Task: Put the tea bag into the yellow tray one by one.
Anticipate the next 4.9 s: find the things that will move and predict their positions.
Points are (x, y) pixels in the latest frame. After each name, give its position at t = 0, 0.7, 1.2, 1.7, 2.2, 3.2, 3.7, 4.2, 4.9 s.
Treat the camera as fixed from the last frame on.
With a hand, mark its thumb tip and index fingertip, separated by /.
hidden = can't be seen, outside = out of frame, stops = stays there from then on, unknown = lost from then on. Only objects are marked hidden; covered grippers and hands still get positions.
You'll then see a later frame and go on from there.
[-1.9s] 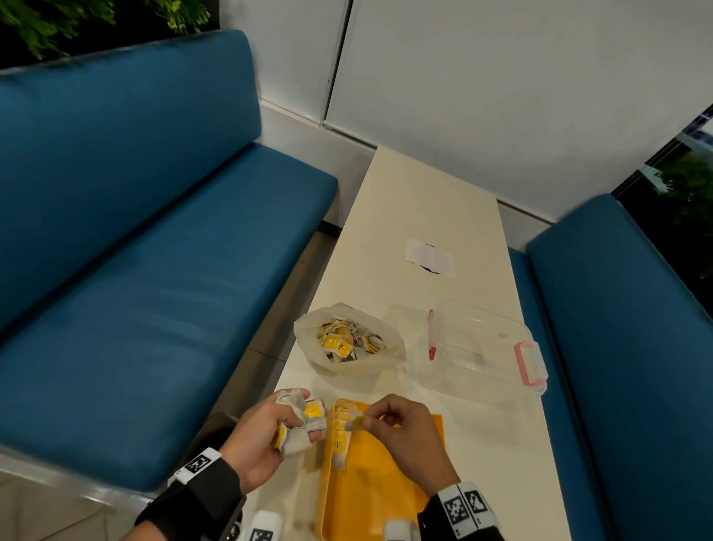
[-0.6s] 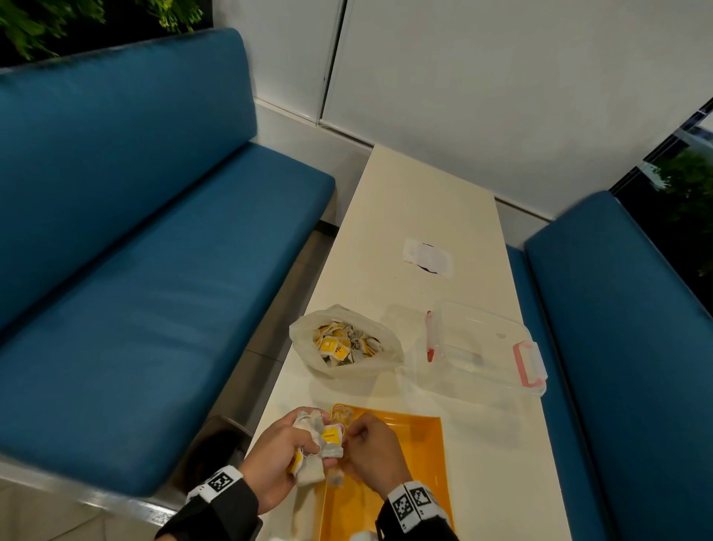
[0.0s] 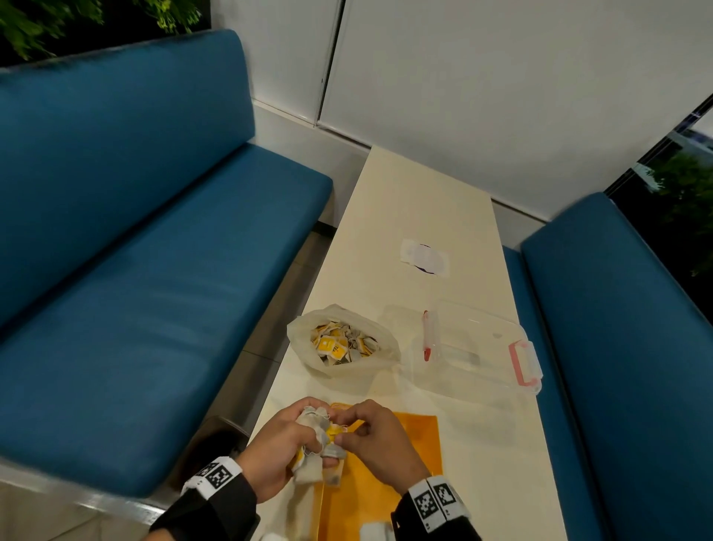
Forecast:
bunch of yellow and white tea bags: (313, 440) (290, 441) (305, 448) (306, 449) (284, 457) (293, 430) (297, 427) (303, 428) (309, 415)
yellow-tagged tea bag: (335, 441) (353, 438) (337, 484) (336, 467) (334, 480) hidden hidden hidden hidden
yellow-tagged tea bag: hidden hidden hidden hidden hidden (302, 435) (318, 405) (332, 395) (340, 416)
left hand: (320, 454)/(333, 426) (309, 436)/(312, 427) (332, 461)/(318, 455) (325, 474)/(319, 461) (307, 416)/(308, 438) (301, 395)/(320, 412) (315, 398)/(326, 398) (324, 439)/(327, 403) (340, 425)/(341, 406)
right hand: (335, 437)/(335, 424) (361, 434)/(367, 431) (343, 477)/(344, 472) (339, 481)/(337, 464) (338, 440)/(339, 429) (299, 431)/(302, 423) (322, 406)/(323, 394) (339, 394)/(340, 384) (341, 425)/(333, 407)

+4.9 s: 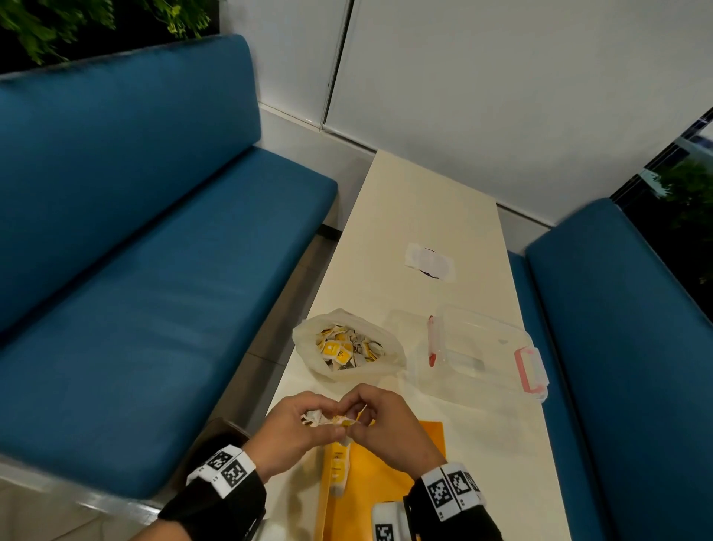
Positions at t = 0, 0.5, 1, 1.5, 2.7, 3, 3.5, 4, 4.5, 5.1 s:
bunch of yellow and white tea bags: (314, 419) (315, 412) (313, 431) (315, 439) (301, 429) (300, 422) (303, 419) (310, 414) (312, 415) (304, 427)
yellow-tagged tea bag: (345, 422) (352, 414) (344, 484) (338, 481) (337, 496) (337, 496) (337, 496) (337, 496) (337, 496) hidden
yellow-tagged tea bag: hidden hidden hidden hidden (321, 435) (331, 438) (335, 422) (344, 424) (349, 414) (347, 483)
left hand: (346, 430)/(346, 411) (343, 416)/(344, 407) (338, 444)/(332, 420) (337, 456)/(336, 420) (308, 404)/(325, 402) (328, 416)/(325, 405) (329, 428)/(326, 416) (339, 428)/(341, 401) (345, 421)/(341, 422) (334, 427)/(320, 437)
right hand: (346, 431)/(338, 412) (350, 417)/(349, 418) (347, 485)/(347, 479) (343, 497)/(346, 478) (316, 436)/(326, 426) (335, 429)/(337, 422) (344, 419)/(347, 418) (354, 424)/(359, 422) (353, 413)/(354, 414) (349, 479)/(355, 477)

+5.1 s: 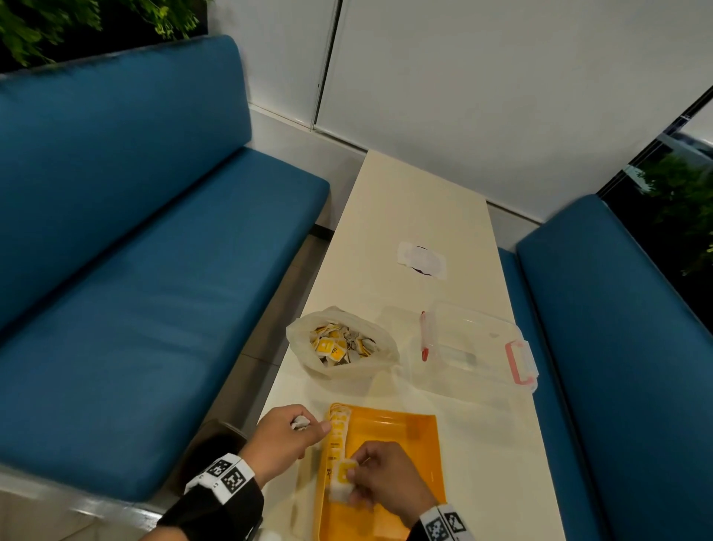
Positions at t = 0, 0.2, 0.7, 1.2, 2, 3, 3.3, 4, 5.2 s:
bunch of yellow and white tea bags: (300, 423) (306, 433) (309, 437) (295, 432) (302, 431) (291, 407) (310, 420) (303, 440) hidden
yellow-tagged tea bag: (343, 476) (335, 491) (333, 496) (332, 500) (332, 500) (332, 500) (332, 500) hidden hidden
yellow-tagged tea bag: hidden hidden hidden hidden (320, 425) (347, 431) (341, 419) (342, 489) (332, 506)
left hand: (329, 422)/(316, 432) (332, 440)/(319, 436) (333, 448)/(324, 435) (306, 406)/(318, 410) (316, 413)/(322, 407) (310, 425)/(313, 410) (342, 428)/(342, 426) (335, 444)/(314, 454) (321, 427)/(316, 458)
right hand: (345, 473)/(351, 470) (337, 490)/(343, 482) (335, 487)/(339, 478) (337, 445)/(344, 440) (317, 432)/(318, 426) (350, 424)/(356, 429) (345, 415)/(350, 418) (343, 488)/(347, 484) (337, 494)/(337, 486)

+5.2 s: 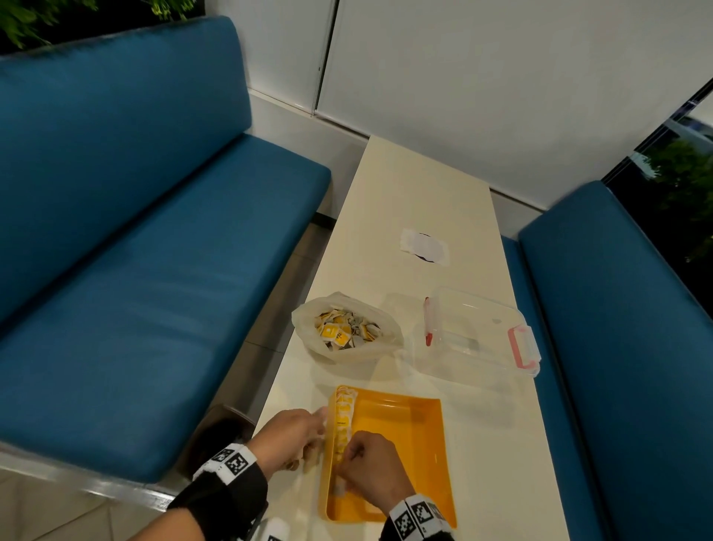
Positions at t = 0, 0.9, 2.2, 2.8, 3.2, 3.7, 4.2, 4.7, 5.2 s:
yellow-tagged tea bag: hidden (322, 405) (351, 402) (343, 497) (338, 499) hidden hidden hidden hidden
yellow-tagged tea bag: hidden hidden hidden hidden hidden hidden (304, 437) (323, 405) (331, 413)
left hand: (327, 409)/(322, 439) (308, 392)/(325, 393) (336, 407)/(336, 403) (338, 439)/(316, 449) (339, 440)/(315, 452) (340, 442)/(318, 454) (312, 417)/(320, 421) (320, 389)/(326, 393) (330, 404)/(331, 397)
right hand: (343, 472)/(344, 465) (332, 407)/(329, 410) (357, 399)/(358, 405) (344, 490)/(344, 485) (343, 482)/(349, 471) (350, 483)/(335, 486) (326, 442)/(344, 443) (326, 408)/(329, 410) (336, 414)/(328, 407)

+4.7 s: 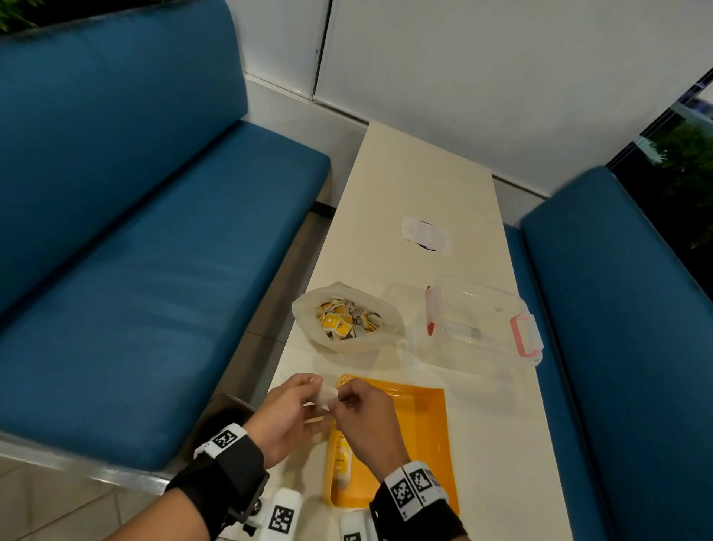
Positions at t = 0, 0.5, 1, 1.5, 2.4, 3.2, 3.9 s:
yellow-tagged tea bag: (325, 396) (333, 404) (347, 394) (357, 413) (341, 491) (344, 490) hidden
left hand: (322, 379)/(328, 383) (332, 394)/(333, 387) (342, 407)/(348, 380) (340, 410)/(340, 397) (340, 454)/(348, 429) (350, 427)/(354, 407) (335, 326)/(331, 315)
right hand: (328, 399)/(331, 400) (338, 405)/(330, 398) (355, 393)/(356, 394) (367, 408)/(368, 409) (352, 473)/(351, 462) (352, 445)/(354, 450) (372, 339)/(370, 339)

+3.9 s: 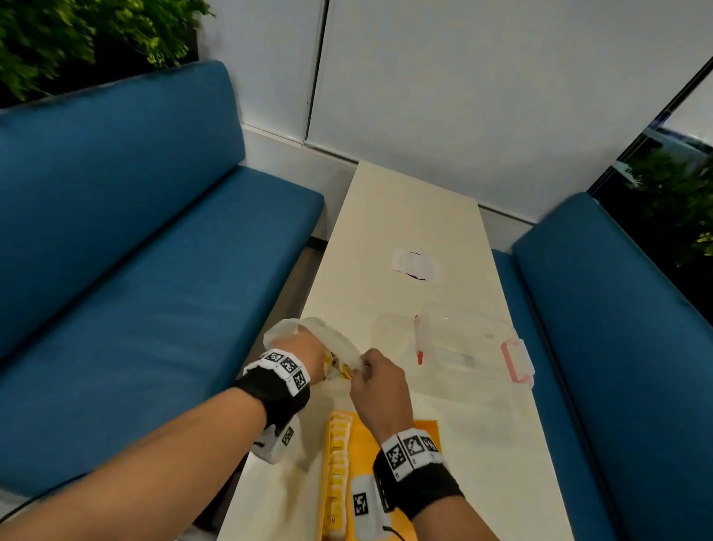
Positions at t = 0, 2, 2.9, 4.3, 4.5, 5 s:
translucent plastic bag of tea bags: (330, 347) (345, 354) (359, 356) (340, 360) stops
bunch of yellow and white tea bags: hidden hidden (327, 352) (290, 442) (287, 443) (301, 458)
yellow-tagged tea bag: hidden hidden hidden (344, 419) (364, 437) (352, 497)
left hand: (324, 359)/(320, 348) (326, 369)/(328, 362) (350, 348)/(354, 336) (308, 431)/(318, 414) (306, 429)/(315, 413) (321, 449)/(329, 432)
right hand: (359, 370)/(357, 371) (377, 369)/(373, 367) (397, 355)/(395, 357) (356, 412)/(357, 414) (368, 443)/(371, 447) (360, 483)/(362, 487)

